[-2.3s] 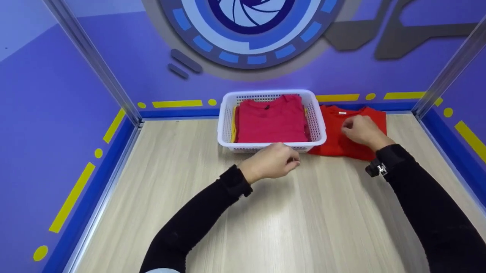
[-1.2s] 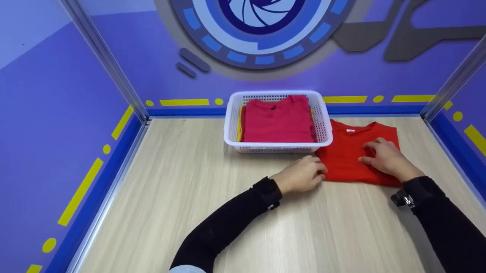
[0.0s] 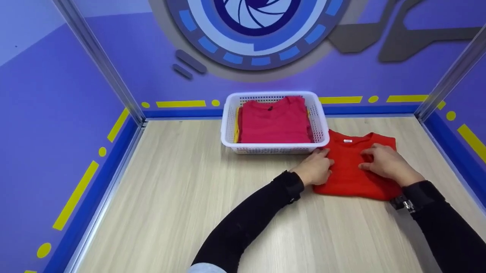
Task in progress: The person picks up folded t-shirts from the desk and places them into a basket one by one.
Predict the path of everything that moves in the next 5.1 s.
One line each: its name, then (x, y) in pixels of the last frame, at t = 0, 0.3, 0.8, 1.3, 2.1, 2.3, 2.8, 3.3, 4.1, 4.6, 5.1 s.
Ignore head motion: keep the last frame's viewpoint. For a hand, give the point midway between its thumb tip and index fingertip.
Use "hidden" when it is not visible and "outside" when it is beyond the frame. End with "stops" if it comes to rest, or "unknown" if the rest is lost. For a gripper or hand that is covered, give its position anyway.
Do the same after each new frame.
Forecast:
folded red t-shirt: (355, 166) (354, 174) (348, 186) (330, 190) (289, 191) (285, 192) stops
left hand: (334, 170) (336, 178) (332, 194) (309, 197) (270, 198) (266, 199) (263, 201) (260, 188) (251, 166) stops
right hand: (362, 163) (361, 170) (353, 183) (336, 184) (299, 186) (294, 186) (295, 185) (303, 176) (313, 162) stops

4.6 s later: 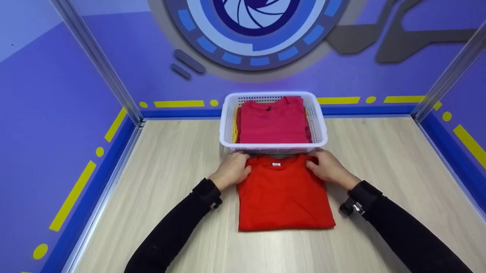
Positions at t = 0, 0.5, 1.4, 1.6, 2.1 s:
folded red t-shirt: (283, 193) (282, 195) (283, 187) (283, 181) (280, 163)
left hand: (252, 166) (251, 166) (247, 160) (247, 156) (245, 141)
right hand: (309, 163) (309, 162) (318, 155) (321, 151) (322, 139)

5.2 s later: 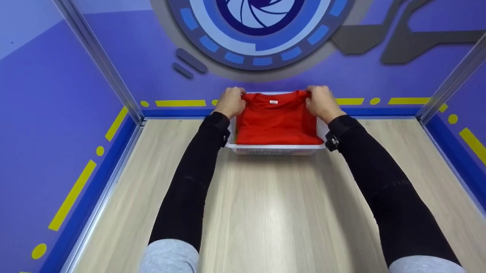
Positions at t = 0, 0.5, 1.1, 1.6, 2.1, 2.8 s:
left hand: (248, 101) (249, 101) (250, 99) (250, 101) (257, 111) (267, 126)
right hand: (308, 98) (307, 101) (309, 96) (312, 97) (308, 107) (301, 119)

